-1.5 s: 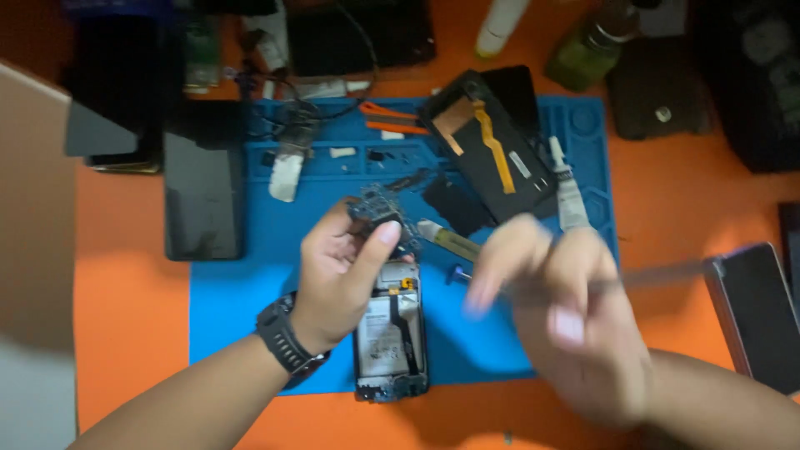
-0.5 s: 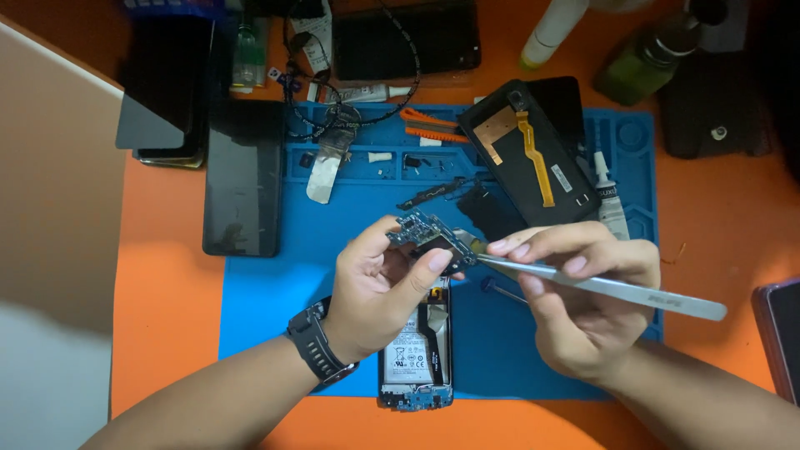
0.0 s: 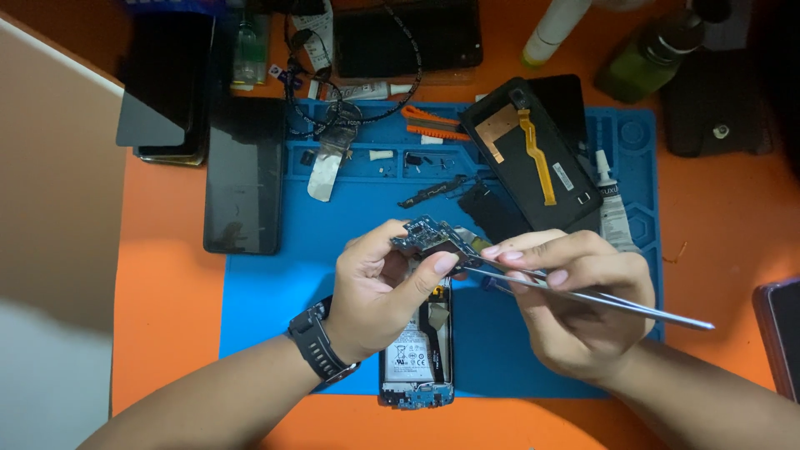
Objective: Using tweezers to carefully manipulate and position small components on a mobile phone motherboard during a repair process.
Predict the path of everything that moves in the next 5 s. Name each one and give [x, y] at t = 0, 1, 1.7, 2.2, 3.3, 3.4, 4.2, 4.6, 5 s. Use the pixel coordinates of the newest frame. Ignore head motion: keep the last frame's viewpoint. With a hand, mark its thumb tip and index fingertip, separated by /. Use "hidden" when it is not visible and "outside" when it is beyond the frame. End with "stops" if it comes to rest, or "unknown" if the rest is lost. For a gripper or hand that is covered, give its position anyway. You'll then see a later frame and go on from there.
long metal tweezers: [590, 297] [584, 251] [600, 289] [590, 308] [580, 257] [581, 257] [573, 264] [582, 277] [584, 288]
right hand: [513, 280]/[558, 279] [515, 262]/[550, 248] [517, 282]/[566, 272] [508, 286]/[553, 285] [512, 267]/[539, 257] [511, 266]/[538, 257] [509, 274]/[535, 264] [511, 280]/[541, 271] [507, 287]/[544, 280]

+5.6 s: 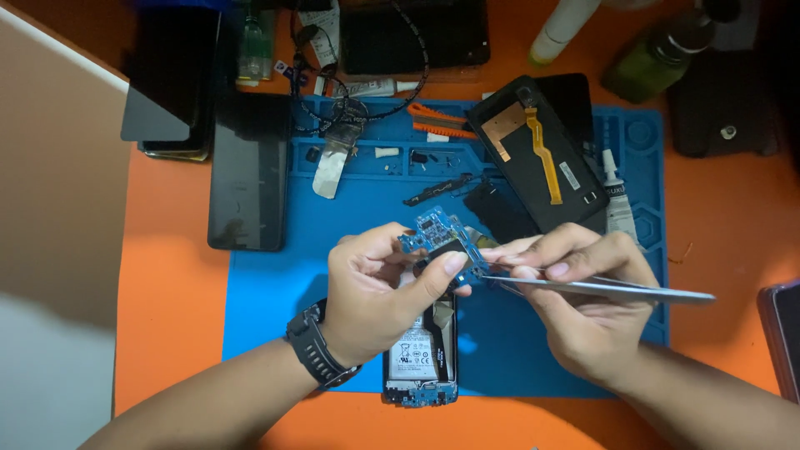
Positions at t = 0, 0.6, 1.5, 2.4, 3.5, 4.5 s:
blue phone motherboard: [445, 246] [447, 264] [448, 277] [449, 282] [448, 287] [449, 292]
long metal tweezers: [598, 289] [603, 332] [585, 345] [589, 352] [587, 356] [587, 364]
left hand: [459, 263]/[443, 270] [468, 281]/[455, 277] [468, 289]/[456, 276] [470, 294]/[458, 286] [471, 300]/[456, 288] [473, 303]/[460, 294]
right hand: [522, 286]/[556, 276] [520, 310]/[549, 310] [504, 318]/[543, 322] [516, 335]/[548, 330] [512, 340]/[547, 333] [512, 349]/[547, 337]

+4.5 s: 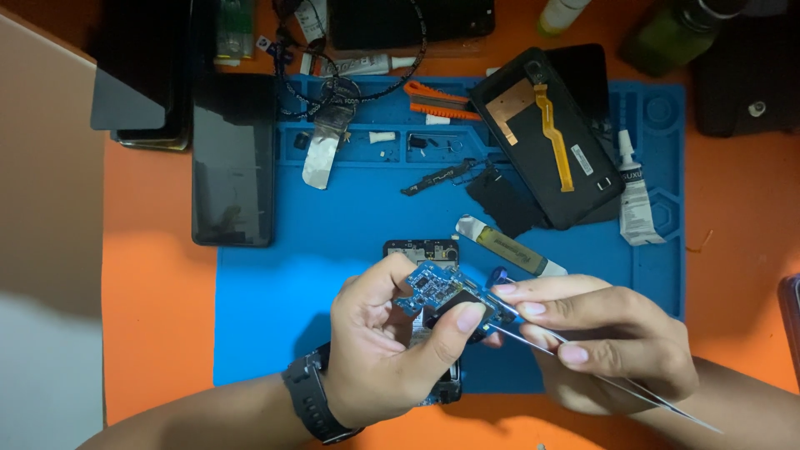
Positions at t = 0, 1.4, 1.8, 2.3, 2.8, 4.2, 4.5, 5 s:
blue phone motherboard: [450, 297] [439, 240] [441, 229] [454, 226] [447, 214] [473, 279] [470, 284] [475, 290]
long metal tweezers: [602, 375] [619, 329] [617, 301] [623, 221] [632, 239] [651, 348] [651, 354] [647, 296]
left hand: [477, 312]/[462, 299] [429, 244]/[456, 240] [459, 260]/[455, 224] [454, 249]/[456, 209] [443, 231]/[452, 188] [480, 294]/[473, 287] [479, 299]/[472, 272] [484, 307]/[483, 284]
right hand: [519, 354]/[558, 346] [539, 293]/[579, 299] [543, 257]/[579, 267] [558, 204]/[614, 184] [552, 245]/[601, 230] [545, 329]/[576, 325] [541, 333]/[570, 327] [547, 308]/[566, 303]

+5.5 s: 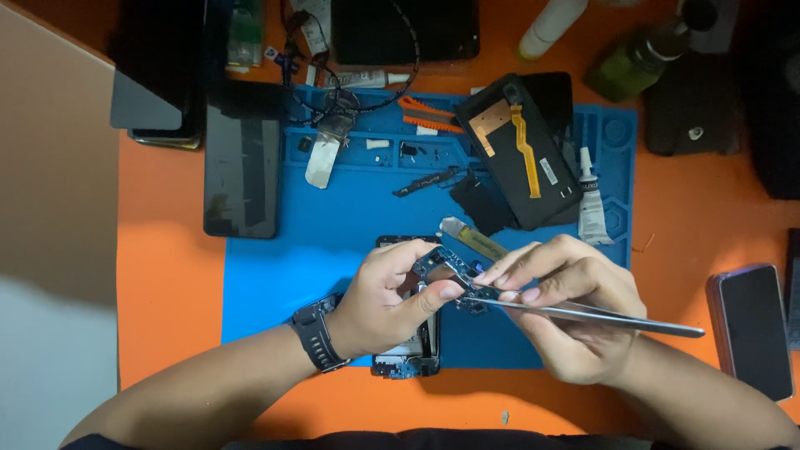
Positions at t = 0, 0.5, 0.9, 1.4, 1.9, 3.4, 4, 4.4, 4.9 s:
blue phone motherboard: [451, 276] [451, 280] [450, 279] [455, 281] [449, 277] [450, 272] [451, 270] [449, 274] [454, 253]
long metal tweezers: [585, 316] [584, 331] [579, 335] [582, 322] [579, 278] [565, 254] [583, 312] [582, 308] [605, 222]
left hand: [457, 287]/[458, 271] [458, 291]/[462, 273] [457, 293]/[461, 278] [461, 293]/[460, 284] [462, 290]/[462, 281] [462, 282]/[465, 278] [462, 278]/[467, 269] [464, 282]/[465, 273] [456, 260]/[460, 254]
right hand: [503, 304]/[524, 301] [506, 312]/[524, 316] [499, 313]/[521, 314] [505, 309]/[520, 310] [510, 292]/[522, 291] [509, 276]/[520, 270] [500, 301]/[513, 301] [497, 300]/[512, 301] [525, 223]/[547, 209]

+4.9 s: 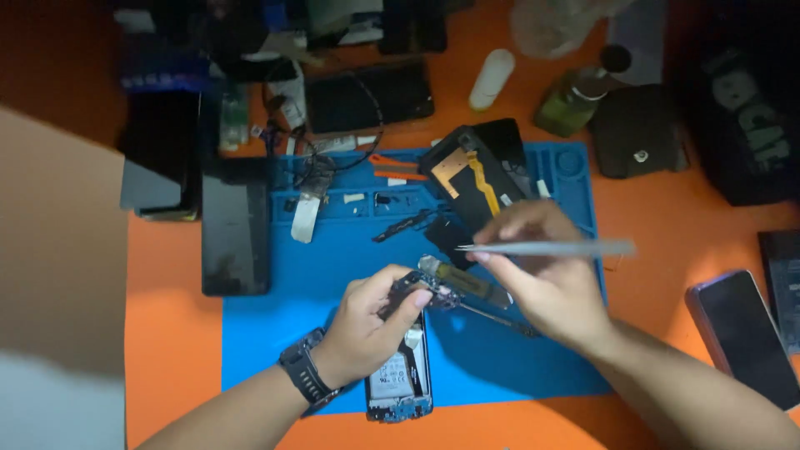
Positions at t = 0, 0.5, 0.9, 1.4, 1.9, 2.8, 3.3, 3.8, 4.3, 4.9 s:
blue phone motherboard: [425, 290] [421, 289] [422, 296] [424, 304] [425, 306] [426, 312] stops
long metal tweezers: [548, 249] [530, 293] [529, 323] [530, 330] [529, 307] [521, 296] [516, 294] [523, 303] stops
left hand: [426, 297]/[432, 291] [425, 300]/[427, 281] [426, 306]/[431, 289] [432, 313]/[435, 297] [432, 315]/[438, 299] [431, 321]/[438, 309] [430, 321]/[436, 309] [438, 324]/[437, 322] [432, 320]/[432, 314] [430, 320]/[433, 313]
right hand: [480, 256]/[497, 242] [475, 291]/[480, 284] [463, 318]/[473, 311] [459, 322]/[472, 319] [458, 315]/[475, 312] [466, 313]/[479, 306] [464, 312]/[479, 304] [460, 320]/[483, 317] [462, 313]/[484, 312] [463, 312]/[484, 307]

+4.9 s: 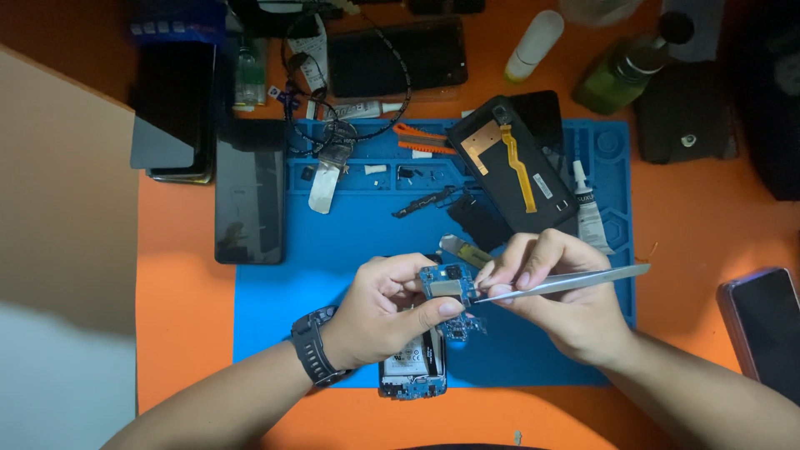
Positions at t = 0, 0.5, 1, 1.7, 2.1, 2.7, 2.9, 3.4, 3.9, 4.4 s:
blue phone motherboard: [449, 296] [456, 310] [451, 305] [461, 302] [462, 305] [459, 317] [459, 320] [467, 335] [467, 333] [450, 287]
long metal tweezers: [562, 284] [565, 304] [571, 303] [556, 360] [555, 371] [537, 378] [540, 383] [543, 391] [545, 387] [546, 345]
left hand: [457, 300]/[459, 293] [444, 313]/[460, 298] [445, 307]/[455, 290] [448, 318]/[463, 300] [447, 305]/[453, 310] [453, 339]/[449, 322] [454, 341]/[447, 328] [450, 363]/[452, 344] [449, 357]/[453, 341] [453, 301]/[436, 283]
right hand: [492, 294]/[516, 290] [495, 317]/[525, 309] [495, 320]/[520, 310] [478, 315]/[485, 295] [480, 315]/[482, 307] [479, 332]/[482, 323] [481, 338]/[484, 329] [492, 361]/[491, 345] [489, 359]/[494, 337] [468, 311]/[488, 277]

